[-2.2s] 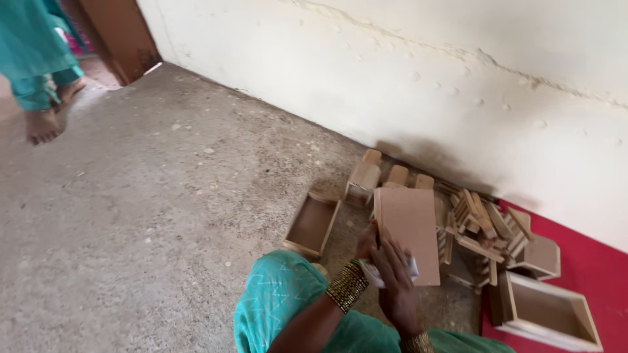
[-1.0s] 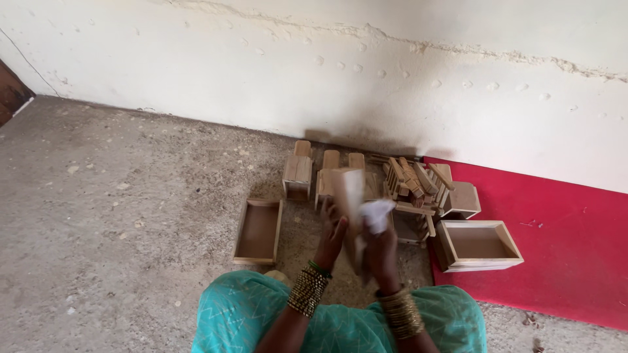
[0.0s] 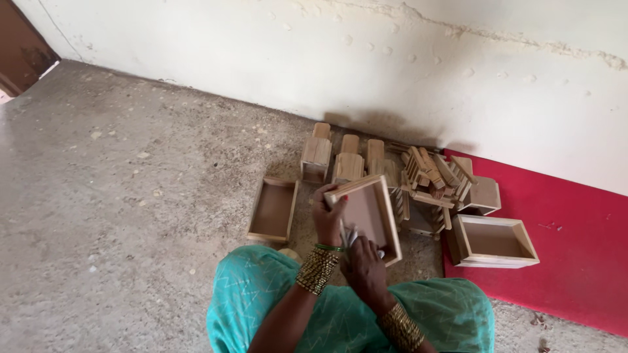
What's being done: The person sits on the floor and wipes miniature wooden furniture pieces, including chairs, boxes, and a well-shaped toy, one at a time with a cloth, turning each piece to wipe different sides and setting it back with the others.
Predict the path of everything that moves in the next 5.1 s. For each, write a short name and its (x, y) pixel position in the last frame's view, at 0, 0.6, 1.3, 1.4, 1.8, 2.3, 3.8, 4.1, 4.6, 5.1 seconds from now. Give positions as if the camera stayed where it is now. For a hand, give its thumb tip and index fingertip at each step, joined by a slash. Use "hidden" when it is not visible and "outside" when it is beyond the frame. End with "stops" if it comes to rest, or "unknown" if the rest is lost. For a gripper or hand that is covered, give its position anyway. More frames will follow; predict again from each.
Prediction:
white wiping cloth: (355, 240) (398, 210) (416, 228) (420, 226) (501, 228) (489, 267) (498, 255) (445, 244) (384, 240) (406, 174)
shallow wooden box: (364, 220) (285, 174) (272, 201) (271, 202) (268, 205) (268, 204) (262, 204) stops
shallow wooden box: (496, 240) (496, 240) (496, 240) (496, 240) (496, 240) (500, 241) (452, 253) (390, 273) (367, 211) (373, 223)
left hand: (345, 187)/(335, 176) (256, 170)/(218, 161) (246, 226)/(227, 228) (245, 229)/(227, 233) (248, 233)/(234, 241) (258, 230)/(249, 247) (334, 184)/(324, 171) (335, 208)/(387, 236) (337, 207)/(353, 211) (345, 218)/(365, 221)
right hand: (339, 252)/(351, 232) (393, 214)/(407, 206) (408, 227)/(420, 231) (413, 228)/(425, 233) (498, 221)/(510, 228) (442, 221)/(467, 227) (483, 264)/(480, 255) (446, 261)/(436, 245) (383, 235)/(400, 217) (397, 175)/(429, 153)

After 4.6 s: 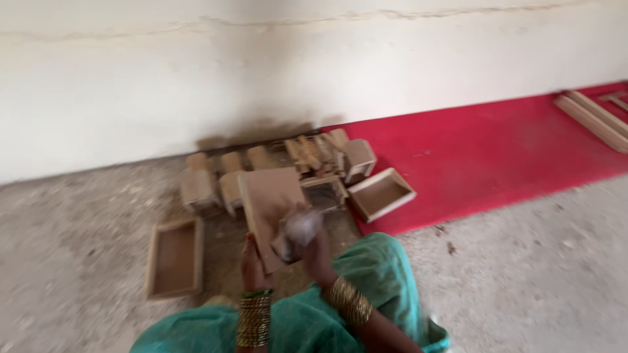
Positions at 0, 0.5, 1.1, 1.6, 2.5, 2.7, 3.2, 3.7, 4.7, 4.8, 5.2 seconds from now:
white wiping cloth: (299, 230) (291, 167) (331, 184) (270, 234) (287, 269) (281, 259) (263, 233) (343, 206) (348, 208) stops
shallow wooden box: (275, 214) (282, 222) (288, 211) (266, 246) (270, 219) (272, 243) (236, 254) (148, 232) (161, 243) (160, 245) (157, 247)
left hand: (245, 225)/(262, 220) (256, 230)/(276, 224) (249, 224)/(265, 213) (262, 235)/(253, 212) (296, 249)/(256, 204) (285, 253)/(260, 212) (239, 280)/(229, 234) (155, 269)/(149, 263) (169, 281)/(165, 274) (170, 283)/(165, 276) (167, 286)/(163, 279)
right hand: (296, 227)/(303, 204) (283, 171)/(300, 142) (316, 196)/(318, 174) (274, 225)/(269, 219) (286, 220)/(279, 210) (276, 246)/(269, 241) (257, 242)/(252, 228) (335, 207)/(336, 202) (338, 211)/(341, 202) stops

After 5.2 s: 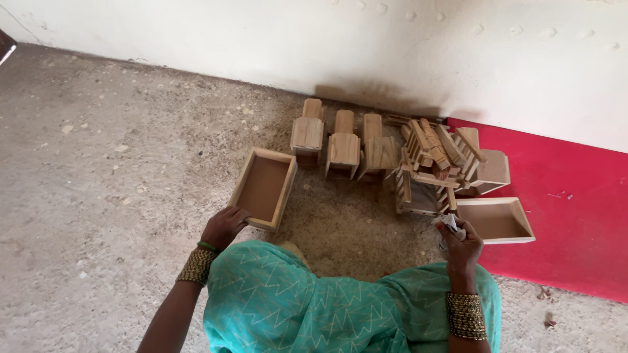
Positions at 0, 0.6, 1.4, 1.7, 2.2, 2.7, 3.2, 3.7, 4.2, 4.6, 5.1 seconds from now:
white wiping cloth: (452, 227) (475, 223) (510, 226) (524, 227) (407, 233) (460, 220) (469, 212) (457, 215) (452, 215) (445, 225) (465, 222)
shallow wooden box: (263, 187) (264, 215) stops
shallow wooden box: (493, 221) (493, 221) (490, 228) (524, 230) (367, 224) (393, 217) (271, 162) (255, 176) (255, 180) (248, 180) (248, 180)
left hand: (253, 219)/(252, 211) (249, 228)/(256, 195) (372, 284)/(380, 262) (385, 274)/(395, 255) (390, 302)/(387, 247) (330, 201)/(341, 193) (295, 198)/(289, 180) (257, 214)/(261, 205) (256, 226)/(262, 203) (289, 168)/(289, 154) (369, 238)/(370, 228)
right hand: (440, 223)/(446, 216) (464, 212)/(475, 213) (448, 218)/(461, 220) (530, 214)/(532, 215) (417, 227)/(406, 227) (464, 216)/(446, 207) (483, 207)/(477, 199) (469, 207)/(466, 199) (464, 204)/(459, 199) (453, 215)/(465, 202) (472, 206)/(470, 203)

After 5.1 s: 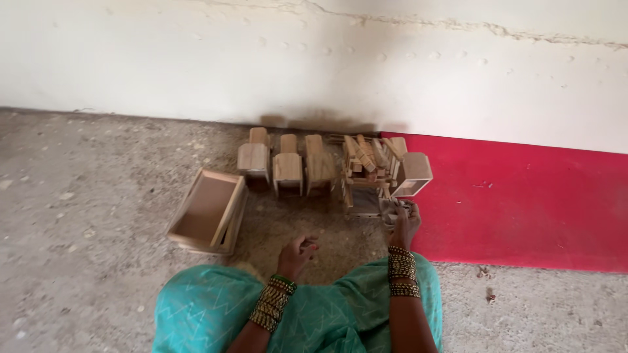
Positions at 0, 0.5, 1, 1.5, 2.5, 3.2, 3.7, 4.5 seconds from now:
white wiping cloth: (396, 211) (424, 197) (410, 180) (468, 190) (341, 236) (331, 187) (283, 234) (334, 207)
wooden toy tractor body: (410, 168) (410, 168) (409, 156) (472, 146) (283, 208) (291, 218) (277, 208) (288, 216)
left hand: (319, 238)/(320, 230) (329, 248)/(331, 246) (341, 243)/(338, 248) (345, 231)/(344, 238) (236, 202)/(270, 190) (258, 201)/(284, 193) (246, 197)/(264, 189) (247, 207)/(274, 192)
right hand: (399, 196)/(397, 194) (435, 176)/(431, 179) (422, 155)/(420, 156) (474, 173)/(483, 165) (344, 215)/(334, 220) (333, 195)/(330, 173) (276, 257)/(265, 240) (321, 215)/(319, 217)

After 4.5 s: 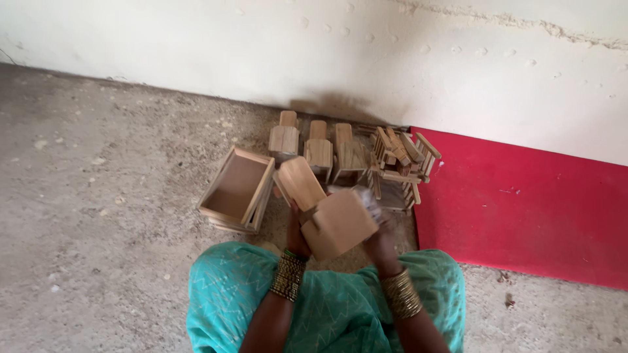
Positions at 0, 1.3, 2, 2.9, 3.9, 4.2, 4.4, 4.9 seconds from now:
white wiping cloth: (370, 204) (348, 194) (351, 187) (377, 213) (320, 202) (308, 206) (302, 214) (339, 216)
wooden toy tractor body: (324, 208) (338, 209) (330, 204) (335, 216) (303, 206) (297, 197) (295, 200) (296, 214)
left hand: (289, 195)/(313, 183) (338, 206)/(331, 191) (337, 200)/(323, 180) (319, 193)/(323, 192) (282, 184)/(293, 182) (299, 187)/(284, 171) (288, 199)/(283, 182) (290, 203)/(283, 184)
right hand: (358, 210)/(354, 212) (333, 193)/(360, 176) (350, 186)/(349, 184) (376, 211)/(368, 205) (310, 202)/(327, 184) (289, 208)/(318, 182) (292, 224)/(312, 198) (339, 218)/(342, 203)

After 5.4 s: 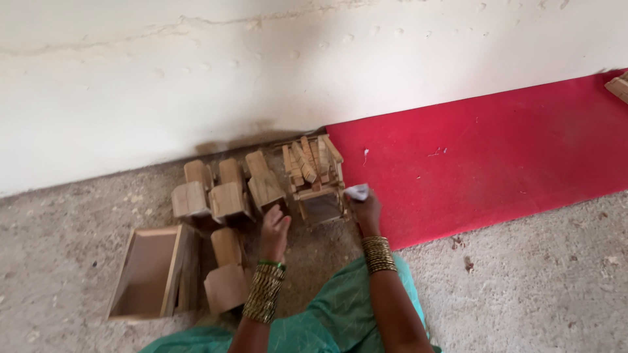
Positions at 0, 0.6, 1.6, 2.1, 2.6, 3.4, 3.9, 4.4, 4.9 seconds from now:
white wiping cloth: (357, 192) (341, 193) hidden hidden hidden (370, 167) (416, 81) (279, 209) (254, 234)
wooden toy cart with railings: (315, 176) (313, 172) (328, 167) (336, 160) (385, 169) stops
notched wooden stick: (303, 162) (303, 162) hidden hidden (374, 161) (379, 146) (390, 105) (280, 235) (233, 265)
left hand: (292, 202)/(276, 193) (309, 192)/(285, 177) (322, 189)/(305, 174) (331, 184)/(314, 170) (373, 201)/(360, 163) (305, 250)/(300, 225) (283, 255)/(282, 236) (283, 260)/(253, 226) (225, 246)/(201, 223)
right hand: (341, 186)/(351, 181) (335, 186)/(337, 183) (351, 190)/(351, 183) (364, 187)/(366, 183) (408, 184)/(413, 180) (378, 162)/(390, 164) (412, 74)/(416, 72) (279, 201)/(274, 191) (280, 231)/(268, 221)

